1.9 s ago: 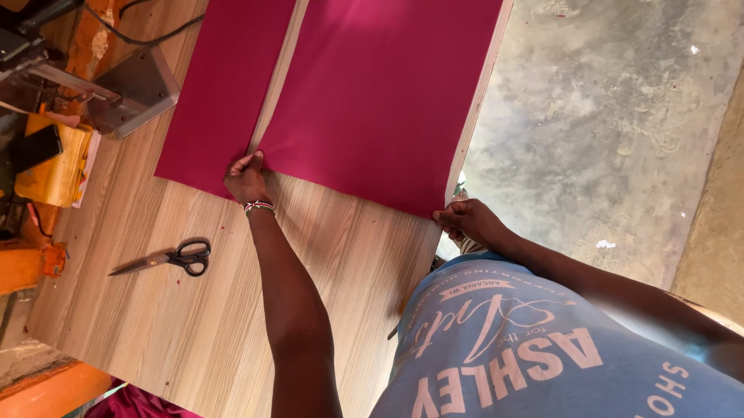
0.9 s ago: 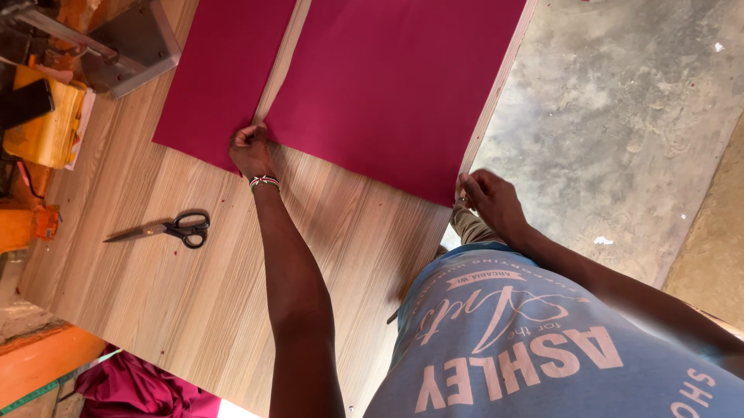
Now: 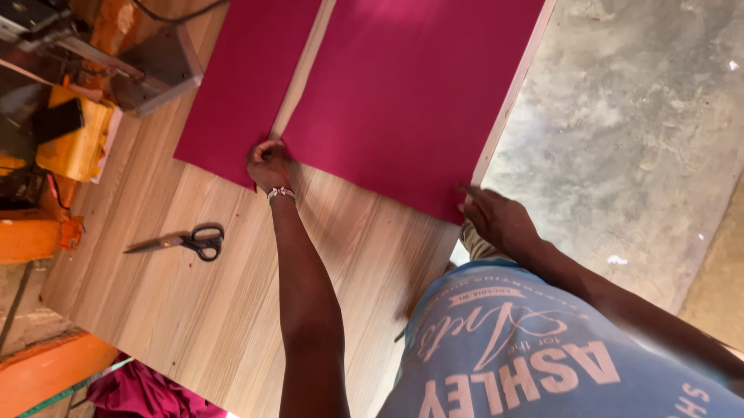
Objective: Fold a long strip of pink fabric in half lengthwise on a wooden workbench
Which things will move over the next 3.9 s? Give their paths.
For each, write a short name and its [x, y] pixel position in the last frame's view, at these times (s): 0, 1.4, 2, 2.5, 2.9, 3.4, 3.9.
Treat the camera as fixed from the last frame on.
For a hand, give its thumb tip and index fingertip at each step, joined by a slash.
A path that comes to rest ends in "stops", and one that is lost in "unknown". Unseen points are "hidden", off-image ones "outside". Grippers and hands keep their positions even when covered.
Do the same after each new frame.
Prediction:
pink fabric panel: [409, 95] [421, 60] [424, 51] [422, 54] stops
right hand: [466, 206]/[460, 185] [459, 211]/[454, 200] [458, 222]/[452, 206] [453, 228]/[458, 211] [457, 219]/[453, 211] [457, 217]/[454, 213] [459, 218]/[462, 213]

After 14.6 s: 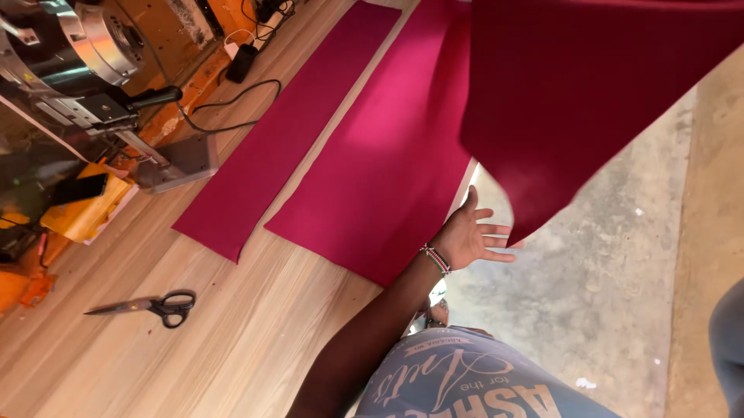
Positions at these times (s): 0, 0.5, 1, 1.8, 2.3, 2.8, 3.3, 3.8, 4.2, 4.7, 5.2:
pink fabric panel: hidden [504, 130] [439, 140] [391, 194] [389, 167] [394, 175] [393, 180] [390, 187] [385, 199] stops
left hand: [474, 186]/[486, 212] [387, 196]/[388, 195] [313, 200]/[311, 195] [283, 203]/[280, 204] [265, 202]/[263, 202] [269, 212]/[265, 211] [271, 214]/[267, 214] [268, 219]/[264, 218] [272, 223]/[268, 222] [273, 225]/[270, 225] [274, 226]/[271, 227]

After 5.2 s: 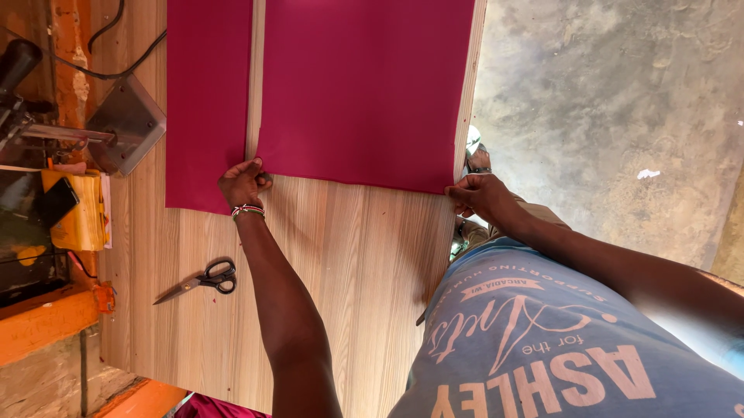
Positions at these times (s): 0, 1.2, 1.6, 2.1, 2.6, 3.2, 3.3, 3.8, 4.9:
pink fabric panel: [363, 93] [371, 25] [375, 30] [373, 35] [350, 30] [350, 30] [350, 30] [350, 30] hidden
pink fabric panel: [207, 102] [207, 102] [207, 102] [207, 102] [207, 102] [64, 143] [67, 138] outside [346, 94]
left hand: [260, 159]/[257, 161] [264, 165]/[259, 168] [265, 169]/[260, 170] [268, 167]/[262, 168] [254, 188]/[240, 187] [244, 203]/[242, 200] [246, 200]/[241, 201] [221, 162]/[222, 163] [267, 167]/[267, 166]
right hand: [445, 190]/[451, 196] [440, 197]/[451, 203] [440, 200]/[453, 208] [447, 197]/[458, 206] [464, 211]/[488, 217] [465, 233]/[479, 231] [467, 232]/[480, 231] [432, 216]/[428, 218] [466, 177]/[471, 186]

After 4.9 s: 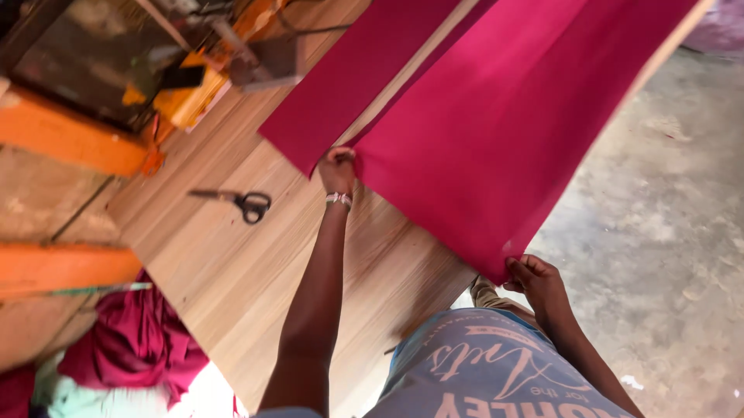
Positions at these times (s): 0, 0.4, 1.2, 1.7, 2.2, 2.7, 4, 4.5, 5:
pink fabric panel: [511, 122] [505, 111] [494, 121] [485, 146] [487, 136] [492, 127] [500, 106] stops
pink fabric panel: [355, 75] [355, 75] [355, 75] [355, 75] [355, 75] [355, 75] [358, 78] [391, 34] [382, 39]
left hand: [353, 152]/[355, 151] [356, 141]/[356, 141] [360, 143]/[357, 144] [354, 145]/[349, 149] [347, 149]/[343, 149] [332, 145]/[337, 150] [315, 152]/[306, 152] [306, 143]/[308, 142] [311, 115]/[307, 116]
right hand: [507, 259]/[506, 269] [489, 254]/[493, 257] [498, 246]/[502, 250] [482, 250]/[490, 256] [482, 252]/[490, 254] [481, 252]/[490, 252] [511, 245]/[508, 254] [521, 237]/[516, 237] [512, 216]/[508, 222]

